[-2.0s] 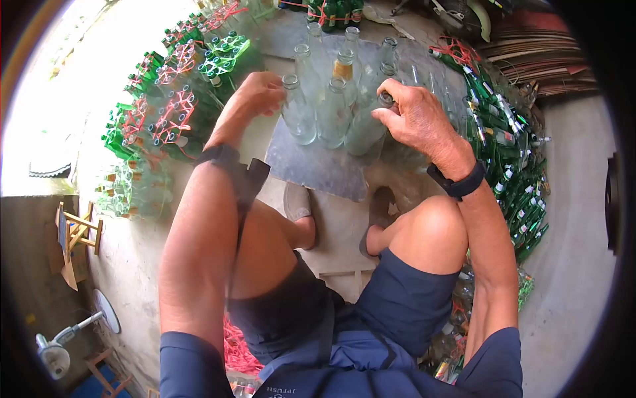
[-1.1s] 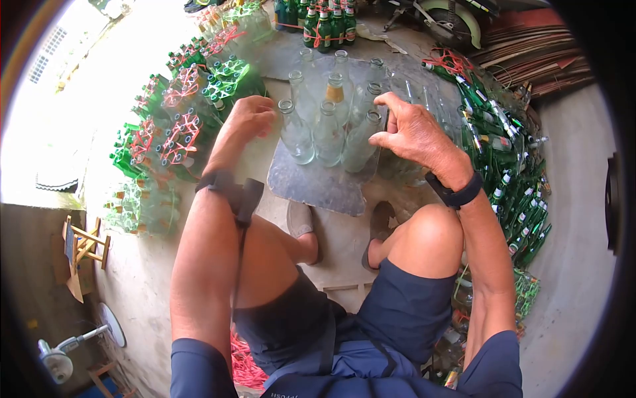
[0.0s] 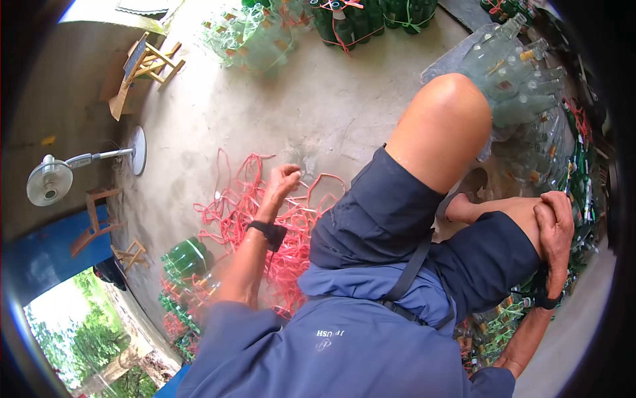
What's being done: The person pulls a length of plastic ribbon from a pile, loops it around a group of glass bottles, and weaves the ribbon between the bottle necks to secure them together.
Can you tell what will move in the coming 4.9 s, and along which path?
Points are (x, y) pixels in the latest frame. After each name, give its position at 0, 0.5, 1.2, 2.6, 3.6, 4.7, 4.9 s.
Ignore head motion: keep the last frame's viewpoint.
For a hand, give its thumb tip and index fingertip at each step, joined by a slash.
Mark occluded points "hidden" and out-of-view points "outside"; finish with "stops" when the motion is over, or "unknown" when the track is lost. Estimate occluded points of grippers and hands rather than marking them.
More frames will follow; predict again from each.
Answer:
length of red plastic ribbon: (320, 181) (329, 179) (329, 178) (419, 97) (493, 136) (472, 146) (482, 197)
left hand: (300, 172)/(299, 168) (317, 195)/(316, 180) (323, 190)/(322, 171) (395, 127)/(395, 86) (413, 181)/(407, 190) (458, 215)/(450, 208) (432, 209)/(421, 204)
right hand: (544, 210)/(547, 199) (544, 210)/(547, 201) (541, 206)/(546, 198) (445, 137)/(428, 151) (481, 197)/(493, 155) (456, 208)/(462, 199) (485, 220)/(485, 223)

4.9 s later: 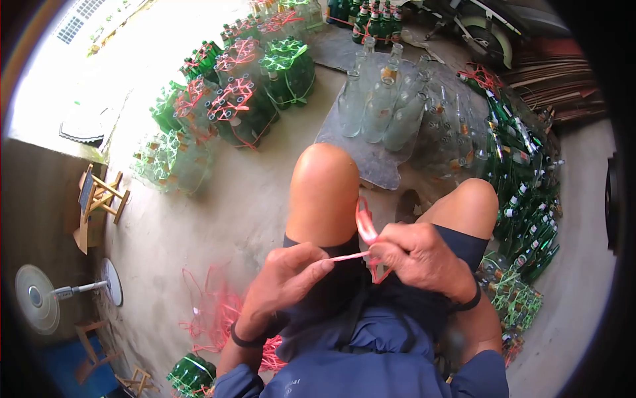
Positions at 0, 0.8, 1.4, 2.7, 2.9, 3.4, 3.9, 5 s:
length of red plastic ribbon: (368, 234) (371, 209) (384, 244) (418, 224) (473, 188) (361, 220) (437, 197) (411, 208)
left hand: (329, 265)/(324, 264) (363, 265)/(361, 262) (340, 272)/(337, 278) (344, 257)/(339, 265) (295, 250)/(298, 262) (352, 253)/(351, 256) (303, 261)/(305, 273) (303, 265)/(306, 275)
right hand: (375, 251)/(380, 252) (365, 264)/(370, 252) (401, 262)/(404, 261) (442, 220)/(437, 226) (524, 172)/(518, 170) (376, 254)/(380, 244) (489, 183)/(477, 179) (448, 204)/(439, 189)

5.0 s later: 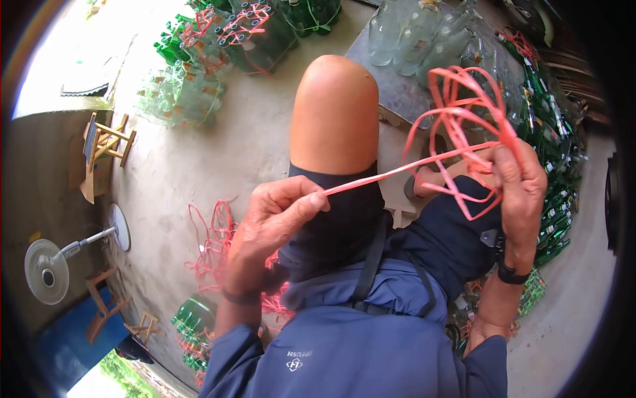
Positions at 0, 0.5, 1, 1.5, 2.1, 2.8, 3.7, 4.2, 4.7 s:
length of red plastic ribbon: (462, 144) (527, 148) (543, 168) (538, 174) (467, 131) (538, 148) (578, 138) (537, 40) (499, 11)
left hand: (322, 199)/(324, 212) (263, 182)/(270, 194) (250, 179)/(253, 192) (221, 138)/(227, 149) (191, 56)/(192, 78) outside unknown
right hand: (500, 151)/(489, 132) (575, 157)/(567, 147) (599, 180)/(595, 174) (580, 190)/(576, 186) (548, 183)/(545, 182) (515, 167)/(507, 167) (566, 170)/(556, 132) (577, 82)/(565, 88) (552, 65)/(546, 75)

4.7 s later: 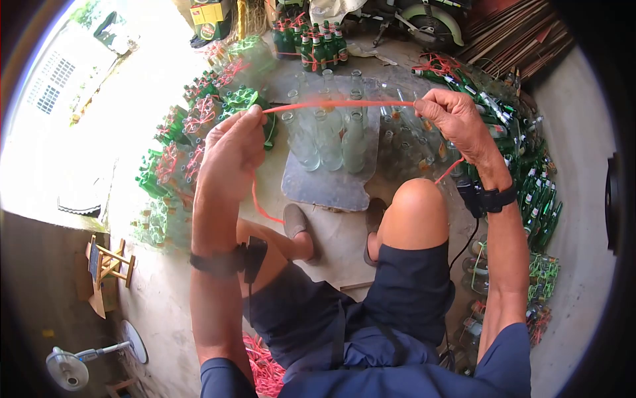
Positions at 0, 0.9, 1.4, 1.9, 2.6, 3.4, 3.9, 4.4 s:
length of red plastic ribbon: (343, 103) (325, 50) (331, 90) (400, 189) (372, 134) (373, 143) (377, 149) (380, 155)
left hand: (252, 106)/(258, 122) (255, 76)/(259, 78) (286, 118)/(286, 122) (290, 136)/(290, 140) (293, 147)/(292, 157) (305, 171)/(311, 174) (311, 176)/(316, 179) (332, 178)/(338, 180)
right hand: (417, 103)/(420, 115) (390, 63)/(387, 73) (372, 95)/(373, 103) (369, 116)/(371, 122) (374, 144)/(376, 153) (376, 165)/(375, 173) (380, 171)/(382, 181) (384, 178)/(384, 191)

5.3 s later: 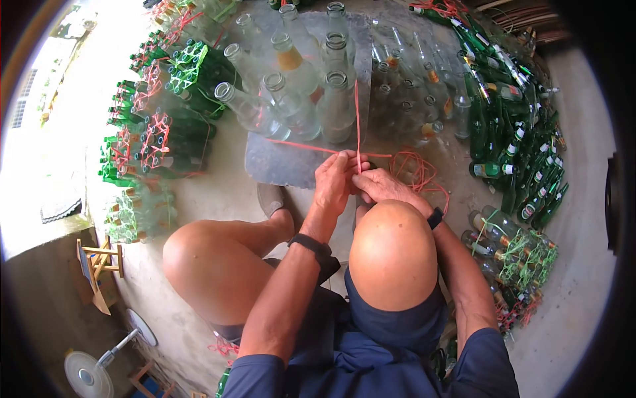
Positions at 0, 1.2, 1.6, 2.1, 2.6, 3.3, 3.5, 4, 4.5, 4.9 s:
length of red plastic ribbon: (358, 144) (338, 148) (334, 146) (333, 145) (333, 145) (333, 145) (334, 145) (333, 139) stops
left hand: (344, 150)/(354, 152) (347, 151)/(350, 149) (347, 150)/(349, 144) (350, 145)/(354, 146) (351, 144)/(349, 153) (349, 144)/(349, 154) (350, 144)/(347, 153) (337, 141)/(338, 144) stops
right hand: (355, 178)/(363, 196) (368, 146)/(370, 156) (361, 144)/(363, 155) (356, 135)/(358, 144) (359, 136)/(359, 141) (359, 151)/(360, 157) (363, 144)/(367, 149) (365, 134)/(371, 139) (357, 142)/(369, 152) (359, 134)/(367, 141)

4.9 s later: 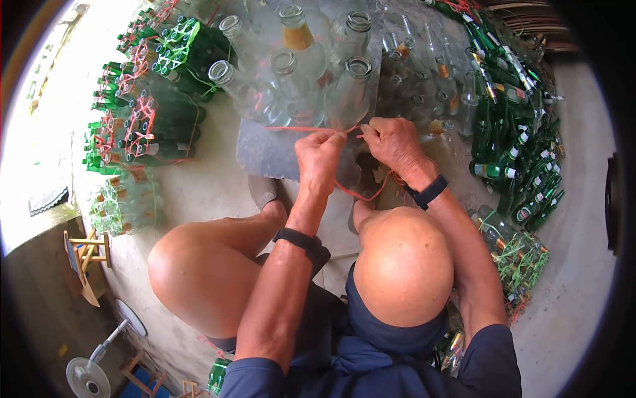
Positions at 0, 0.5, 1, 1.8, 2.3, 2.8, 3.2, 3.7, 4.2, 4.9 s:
left hand: (341, 134)/(341, 139) (346, 133)/(347, 136) (351, 136)/(356, 143) (349, 139)/(352, 147) (346, 141)/(356, 150) (343, 140)/(348, 144) (344, 141)/(346, 139) stops
right hand: (366, 127)/(375, 135) (363, 144)/(367, 154) (353, 158)/(358, 170) (353, 134)/(352, 142) (352, 134)/(351, 141) (352, 134)/(351, 140) (353, 133)/(353, 141) (353, 132)/(352, 142) (354, 134)/(352, 143) (356, 136)/(355, 144)

